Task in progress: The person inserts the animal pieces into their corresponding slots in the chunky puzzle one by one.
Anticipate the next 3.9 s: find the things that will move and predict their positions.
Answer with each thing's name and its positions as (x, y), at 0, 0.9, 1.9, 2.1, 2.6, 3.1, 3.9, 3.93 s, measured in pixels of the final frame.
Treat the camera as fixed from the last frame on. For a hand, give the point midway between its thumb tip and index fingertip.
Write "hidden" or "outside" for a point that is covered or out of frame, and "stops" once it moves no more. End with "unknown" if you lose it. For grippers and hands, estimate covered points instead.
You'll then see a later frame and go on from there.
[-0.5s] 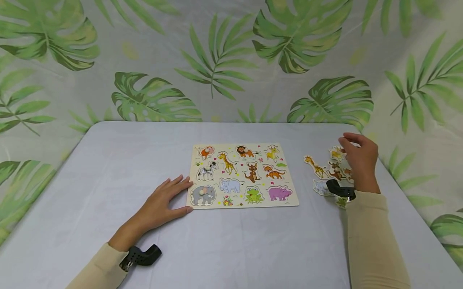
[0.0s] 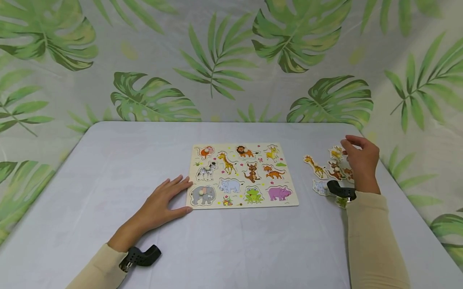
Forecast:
right hand: (346, 137) (342, 142) (342, 146) (341, 147) (340, 148) stops

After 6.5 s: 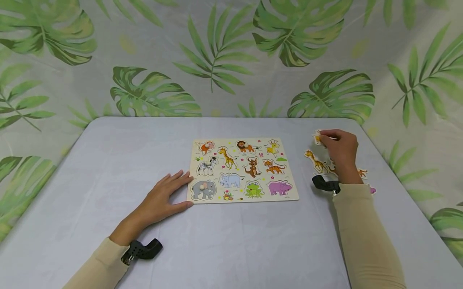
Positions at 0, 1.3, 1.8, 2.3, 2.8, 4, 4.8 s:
yellow antelope puzzle piece: (319, 138) (291, 140) (285, 139) (275, 139) (274, 142) (271, 148) (271, 148)
right hand: (322, 133) (294, 136) (288, 135) (279, 135) (277, 137) (274, 144) (274, 145)

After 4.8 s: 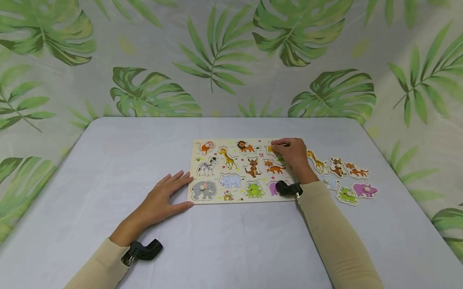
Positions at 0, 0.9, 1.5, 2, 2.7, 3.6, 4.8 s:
right hand: (274, 145) (274, 145) (275, 145) (276, 144) (283, 138) (300, 141) (314, 148)

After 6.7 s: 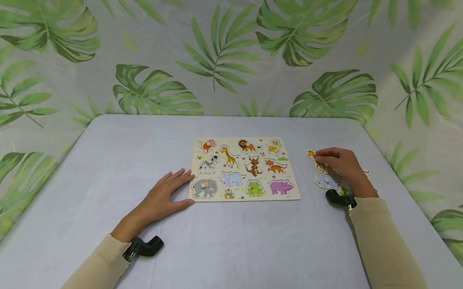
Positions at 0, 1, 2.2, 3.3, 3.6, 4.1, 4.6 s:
giraffe puzzle piece: (319, 162) (318, 162) (312, 155) (297, 149) (289, 146) (274, 143) (258, 142)
right hand: (318, 155) (318, 156) (313, 148) (298, 145) (290, 142) (275, 138) (259, 137)

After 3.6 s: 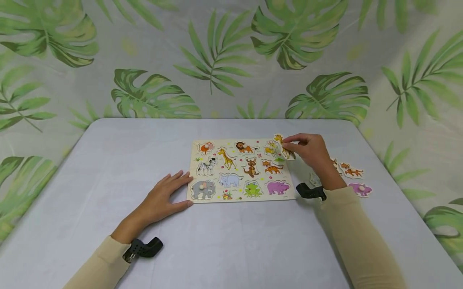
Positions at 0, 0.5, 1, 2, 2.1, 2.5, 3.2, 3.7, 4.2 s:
giraffe puzzle piece: (284, 147) (270, 144) (254, 143) (232, 144) (231, 144) (227, 149) (226, 155) stops
right hand: (285, 143) (271, 139) (256, 138) (233, 138) (232, 139) (229, 143) (229, 148) (229, 151) (229, 153)

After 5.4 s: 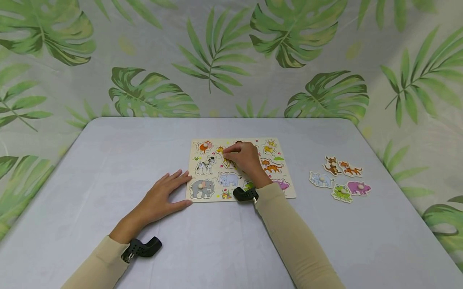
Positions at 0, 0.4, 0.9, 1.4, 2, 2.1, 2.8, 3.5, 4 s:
right hand: (227, 153) (227, 154) (227, 154) (227, 152) (233, 142) (236, 140) (262, 139) (296, 141) (317, 142)

